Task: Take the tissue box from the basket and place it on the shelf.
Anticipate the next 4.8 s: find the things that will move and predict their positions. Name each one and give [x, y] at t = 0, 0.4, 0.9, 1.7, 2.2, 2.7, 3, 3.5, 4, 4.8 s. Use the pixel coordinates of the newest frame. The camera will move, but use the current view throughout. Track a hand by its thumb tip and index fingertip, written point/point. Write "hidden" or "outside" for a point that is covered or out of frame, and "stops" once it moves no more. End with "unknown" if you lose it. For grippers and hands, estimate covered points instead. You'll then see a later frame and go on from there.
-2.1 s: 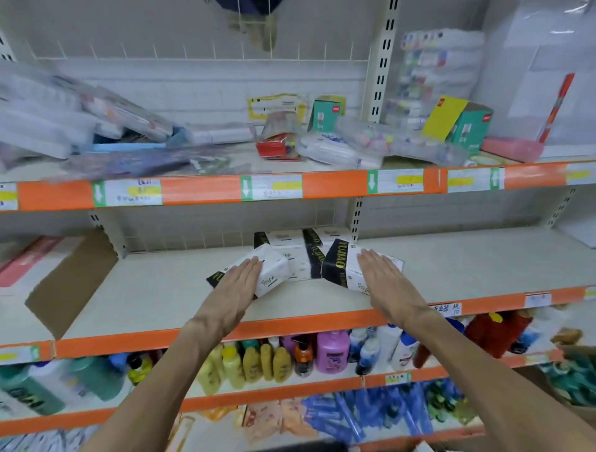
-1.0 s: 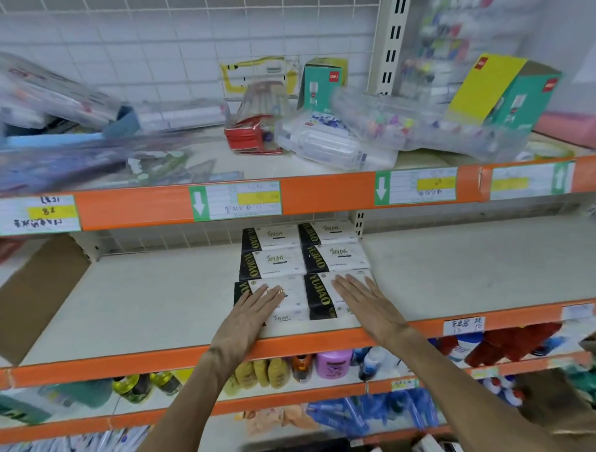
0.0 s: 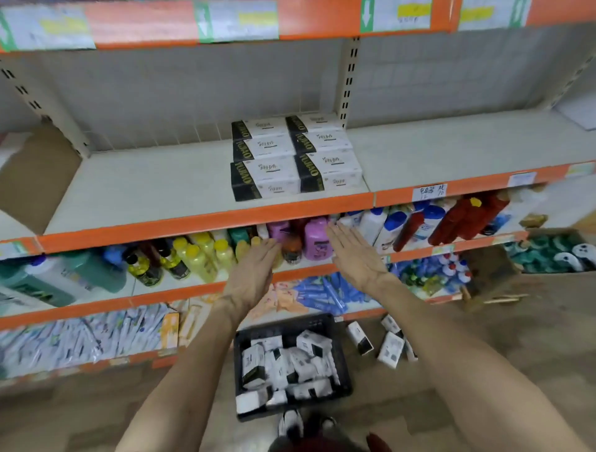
white and black tissue pack: [277, 366] [277, 366] [277, 366] [277, 366] [277, 366] [280, 364] [280, 362] [281, 344] [289, 301] [293, 232]
white and black tissue pack: [314, 343] [314, 343] [314, 343] [314, 343] [314, 343] [312, 342] [312, 342] [314, 335] [334, 294] [363, 228]
left hand: [264, 270]/[277, 243] [265, 348]/[264, 325] [273, 373]/[269, 357] [280, 382]/[276, 369] [288, 368]/[278, 349] [290, 367]/[278, 347] [286, 365]/[279, 345] [280, 350]/[276, 331] [284, 312]/[286, 283] [283, 236]/[288, 199]
right hand: [340, 249]/[330, 221] [348, 322]/[341, 296] [325, 352]/[326, 331] [322, 360]/[322, 341] [312, 352]/[315, 333] [318, 355]/[313, 335] [317, 352]/[316, 335] [323, 342]/[321, 326] [347, 300]/[345, 281] [395, 231]/[377, 207]

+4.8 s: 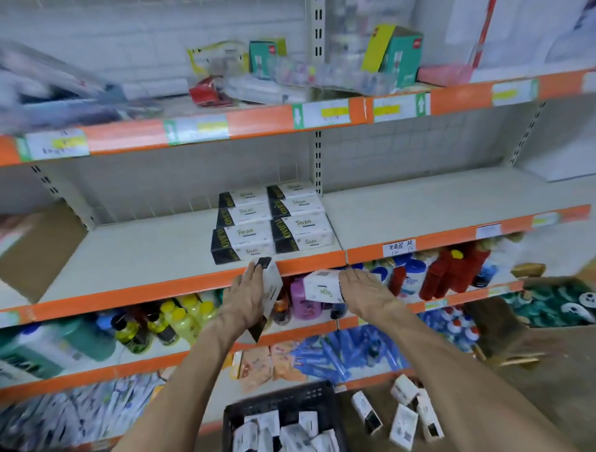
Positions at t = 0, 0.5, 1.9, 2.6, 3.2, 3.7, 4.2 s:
white and black tissue pack: [264, 294] [226, 243] [222, 231] [224, 223] [224, 222] [226, 223] [239, 209]
white and black tissue pack: [331, 287] [305, 215] [288, 211] [294, 187] [297, 209] [293, 209] [293, 202]
left hand: [251, 298]/[258, 262] [212, 242]/[215, 216] [223, 223]/[208, 218] [215, 229]/[227, 211] [217, 228]/[225, 210] [217, 227]/[231, 211] [229, 218]/[238, 199]
right hand: [359, 289]/[342, 266] [336, 226]/[321, 199] [309, 232]/[295, 199] [293, 196]/[307, 190] [296, 208]/[305, 225] [312, 223]/[299, 194] [297, 207]/[295, 190]

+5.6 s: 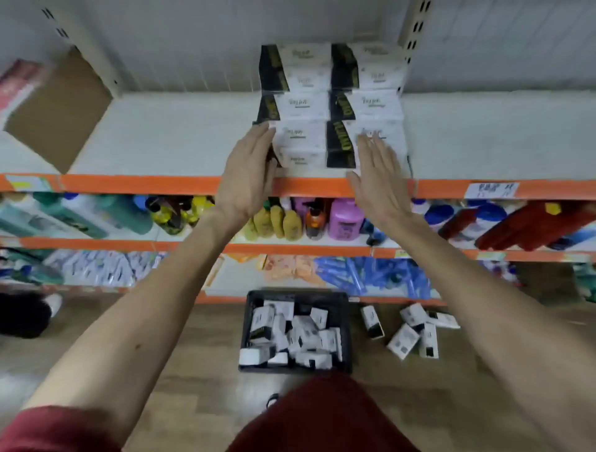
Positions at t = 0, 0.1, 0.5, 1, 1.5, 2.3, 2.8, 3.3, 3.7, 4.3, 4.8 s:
white and black tissue pack: [263, 323] [263, 323] [263, 323] [263, 323] [263, 323] [263, 323] [265, 318] [265, 317] [274, 307] [278, 267] [285, 223]
white and black tissue pack: [305, 331] [305, 331] [305, 331] [305, 331] [305, 331] [305, 331] [303, 328] [305, 328] [312, 316] [343, 271] [392, 216]
left hand: [270, 164]/[271, 132] [248, 198]/[251, 169] [219, 283]/[222, 262] [254, 321]/[251, 317] [263, 338]/[257, 335] [271, 328]/[260, 322] [273, 335]/[257, 319] [268, 336]/[257, 319] [269, 321]/[265, 305] [265, 283]/[265, 260] [244, 262]/[256, 217]
right hand: [351, 171]/[361, 138] [343, 198]/[350, 166] [313, 267]/[322, 239] [327, 313]/[339, 293] [311, 336]/[319, 323] [299, 335]/[313, 320] [297, 343]/[312, 327] [308, 339]/[316, 328] [318, 332]/[326, 316] [361, 294]/[365, 267] [435, 258]/[429, 207]

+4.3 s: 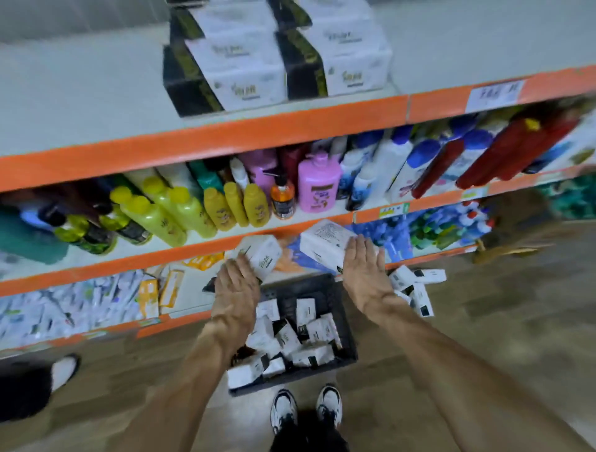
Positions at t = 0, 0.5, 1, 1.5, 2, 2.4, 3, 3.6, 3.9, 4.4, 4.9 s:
white and black tissue pack: [251, 260] [249, 183] [274, 118] outside outside outside outside outside outside outside outside
white and black tissue pack: [332, 246] [398, 144] [436, 15] outside [330, 4] [334, 1] outside outside outside outside outside
left hand: [239, 285]/[231, 257] [196, 257]/[200, 185] [239, 151]/[235, 72] outside [161, 34]/outside [169, 44]/outside [179, 45]/outside [187, 37]/outside [171, 42]/outside [181, 21]/outside [190, 4]/outside
right hand: [362, 267]/[359, 235] [466, 188]/[450, 116] [523, 81]/outside outside [386, 48]/outside [380, 42]/outside outside/[353, 22] outside [392, 14]/outside outside outside

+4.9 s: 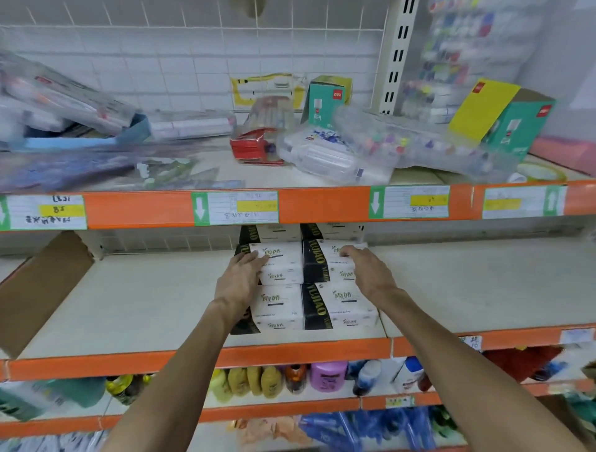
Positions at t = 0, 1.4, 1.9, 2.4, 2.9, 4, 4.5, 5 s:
left hand: [254, 271]/[264, 248] [225, 367]/[236, 329] outside/[246, 443] outside outside outside outside outside
right hand: [373, 272]/[343, 250] [304, 351]/[312, 312] outside/[318, 417] outside outside outside outside outside

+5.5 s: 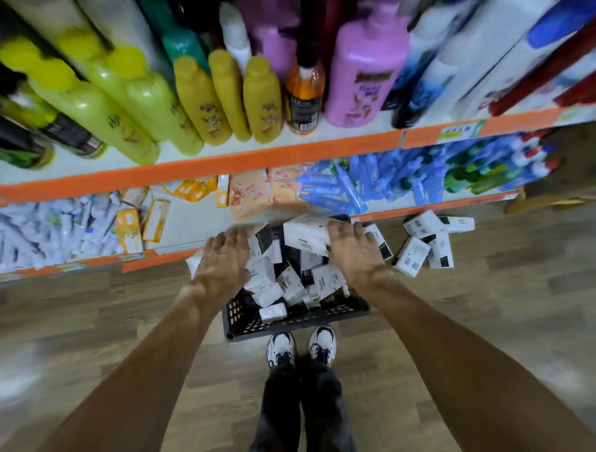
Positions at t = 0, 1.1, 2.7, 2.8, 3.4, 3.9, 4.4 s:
white and black tissue pack: [233, 252] outside hidden outside outside hidden outside

